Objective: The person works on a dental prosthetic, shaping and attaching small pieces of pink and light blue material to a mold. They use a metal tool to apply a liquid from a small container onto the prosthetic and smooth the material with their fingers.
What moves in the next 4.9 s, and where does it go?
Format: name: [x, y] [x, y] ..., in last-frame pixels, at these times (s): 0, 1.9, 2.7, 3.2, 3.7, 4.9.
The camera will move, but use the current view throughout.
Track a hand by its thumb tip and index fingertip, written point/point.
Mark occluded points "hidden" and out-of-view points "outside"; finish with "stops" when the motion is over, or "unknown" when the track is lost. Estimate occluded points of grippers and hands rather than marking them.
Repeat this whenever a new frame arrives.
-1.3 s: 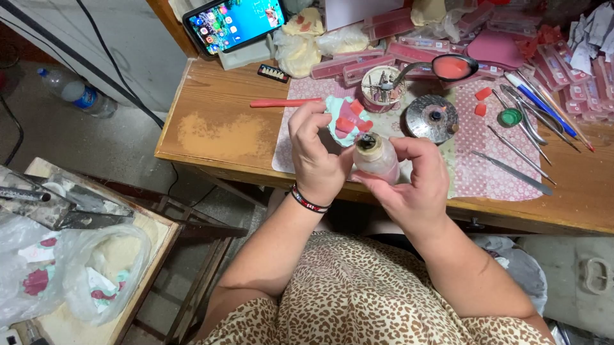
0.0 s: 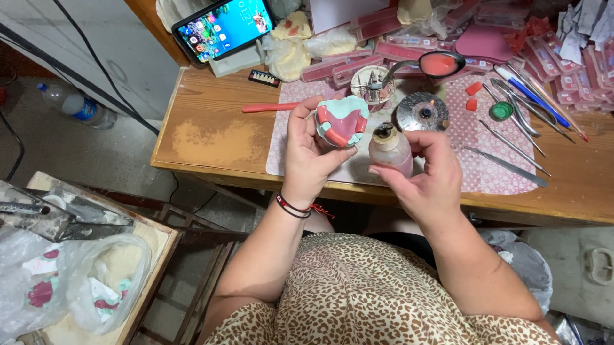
light blue upper dental cast with pink wax: [342, 122] [295, 119] [46, 121] [204, 107] [194, 116] [190, 118]
long red wax strip: [273, 107] [273, 107] [273, 107] [296, 101] [272, 93] [272, 93]
left hand: [356, 148]/[319, 100] [272, 134]/[270, 100] [21, 135]/outside [203, 120]/[199, 99] [196, 117]/[187, 101] [181, 132]/[184, 129]
right hand: [373, 165]/[406, 138] [488, 174]/[487, 157] [154, 240]/[126, 212] [242, 106]/[228, 102] [223, 122]/[195, 114] [212, 125]/[200, 132]

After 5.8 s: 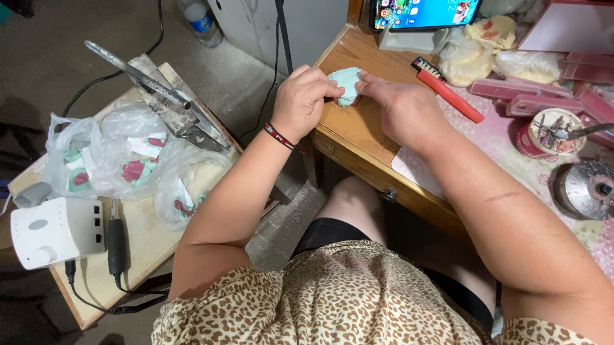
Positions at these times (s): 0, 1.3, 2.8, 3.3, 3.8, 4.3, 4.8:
light blue upper dental cast with pink wax: [345, 85] [369, 79] stops
horseshoe-shaped lower dental cast: [185, 207] [185, 207] [221, 193] [462, 184] [543, 184] [558, 180] [566, 176]
small red wax piece: outside outside outside outside outside [575, 204] [512, 189]
left hand: [324, 83]/[339, 97] [310, 156]/[322, 142] [211, 207]/[209, 196] [427, 193]/[432, 184] [488, 204]/[502, 177] [490, 198]/[515, 172] [486, 195]/[515, 166]
right hand: [383, 98]/[361, 96] [375, 89]/[365, 69] [468, 167]/[457, 165] [560, 228]/[558, 225] outside [554, 206]/[563, 198] [503, 192]/[508, 185]

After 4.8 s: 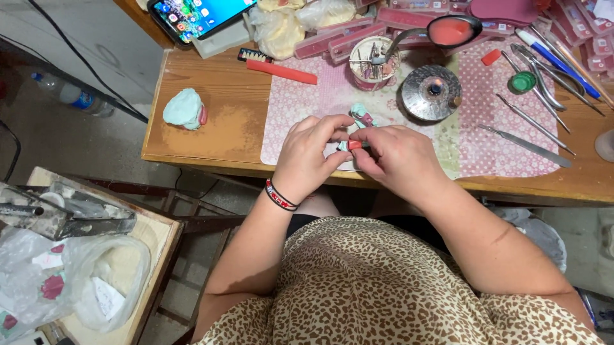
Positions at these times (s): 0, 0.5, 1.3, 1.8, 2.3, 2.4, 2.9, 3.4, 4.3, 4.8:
horseshoe-shaped lower dental cast: [362, 125] [367, 131] [362, 131] [360, 128] [360, 124] [365, 120] [376, 132] stops
small red wax piece: [355, 145] [470, 122] [475, 126] stops
small red wax piece: [490, 58] [490, 58] [402, 115] [354, 147] [355, 147] [357, 146] [419, 145] [411, 95] [407, 107] [404, 105]
thin metal wax carver: [535, 125] [535, 125] [535, 125] [535, 125] [535, 125] [535, 125] [535, 125] [553, 118] [534, 118] [523, 126]
left hand: [349, 156]/[350, 122] [353, 155]/[351, 130] [352, 157]/[351, 129] [356, 155]/[353, 142] [359, 154]/[357, 138] [361, 153]/[360, 138] [420, 152]/[424, 137] [413, 104]/[412, 90] [405, 114]/[410, 96] [404, 114]/[410, 96]
right hand: [357, 148]/[356, 140] [472, 125]/[476, 116] [391, 144]/[383, 136] [360, 148]/[357, 126] [366, 146]/[369, 123] [365, 147]/[367, 128] [426, 153]/[430, 139] [550, 132]/[554, 128] [462, 120]/[472, 127] [442, 123]/[457, 129]

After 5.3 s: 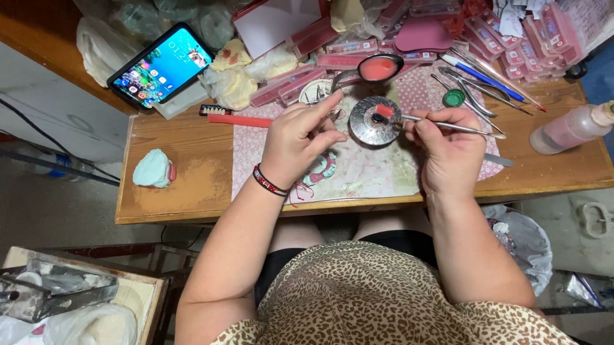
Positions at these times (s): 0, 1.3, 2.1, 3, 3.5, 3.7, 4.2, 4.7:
small red wax piece: [385, 111] [373, 107] [357, 131] [346, 133] [355, 151] [353, 151] [356, 153] [359, 156]
thin metal wax carver: [448, 126] [433, 123] [423, 132] [465, 118] [460, 132] stops
left hand: [347, 135]/[340, 94] [349, 133]/[348, 106] [357, 146]/[353, 112] [351, 140]/[349, 125] [361, 155]/[359, 142] [357, 157]/[356, 138] [360, 155]/[357, 147] [360, 157]/[358, 149]
right hand: [417, 119]/[433, 116] [407, 118]/[421, 115] [402, 130]/[409, 129] [464, 123]/[469, 111] [364, 157]/[357, 153] [362, 153]/[356, 154] [370, 152]/[365, 156] [368, 152]/[364, 156]

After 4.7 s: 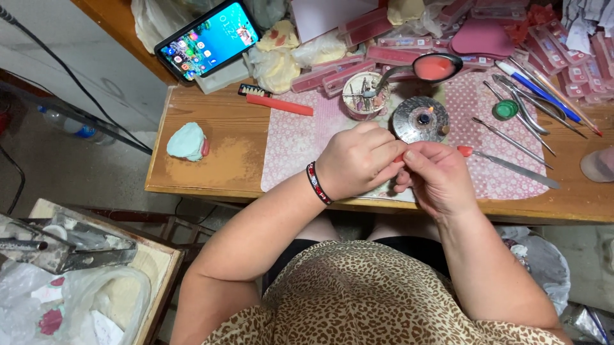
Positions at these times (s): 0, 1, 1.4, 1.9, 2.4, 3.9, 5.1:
horseshoe-shaped lower dental cast: [362, 166] [362, 166] [362, 166] [362, 166] [362, 166] [362, 166] [353, 150]
small red wax piece: [400, 157] [406, 152] [405, 155] [408, 158] [407, 165] [437, 114] [348, 172]
left hand: [405, 159]/[403, 150] [412, 155]/[414, 141] [411, 161]/[408, 147] [413, 165]/[409, 153] [412, 172]/[408, 162] [341, 177]/[336, 149] [346, 176]/[344, 170]
right hand: [407, 154]/[402, 158] [413, 153]/[407, 152] [407, 165]/[412, 144] [406, 163]/[410, 151] [405, 169]/[409, 160] [436, 123]/[448, 109] [350, 176]/[347, 165]

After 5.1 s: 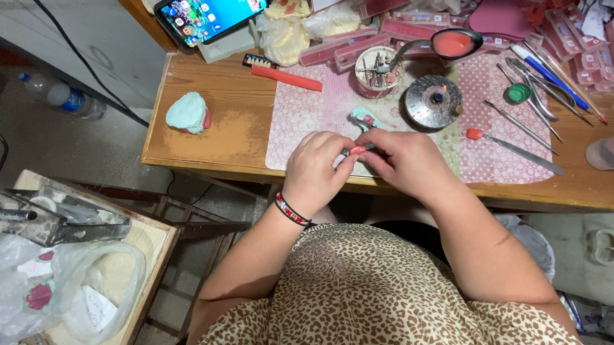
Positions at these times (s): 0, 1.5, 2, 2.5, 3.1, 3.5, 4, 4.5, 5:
horseshoe-shaped lower dental cast: [365, 127] [358, 131] [355, 133] [365, 130] [362, 128] [358, 125] [356, 143] [360, 142] [363, 146]
small red wax piece: [357, 150] [357, 152] [358, 151] [360, 149] [355, 149] [354, 149] [342, 138] [343, 134] [352, 125]
left hand: [354, 155]/[354, 147] [353, 159]/[346, 142] [349, 160]/[341, 145] [358, 157]/[357, 141] [354, 155]/[352, 147] [353, 156]/[351, 148] [332, 137]/[343, 113] [362, 160]/[345, 107] [355, 161]/[358, 96]
right hand: [359, 155]/[356, 143] [358, 152]/[366, 152] [355, 146]/[365, 148] [364, 155]/[364, 143] [360, 154]/[361, 148] [360, 154]/[362, 146] [429, 146]/[439, 117] [490, 135]/[504, 130] [472, 143]/[478, 137]

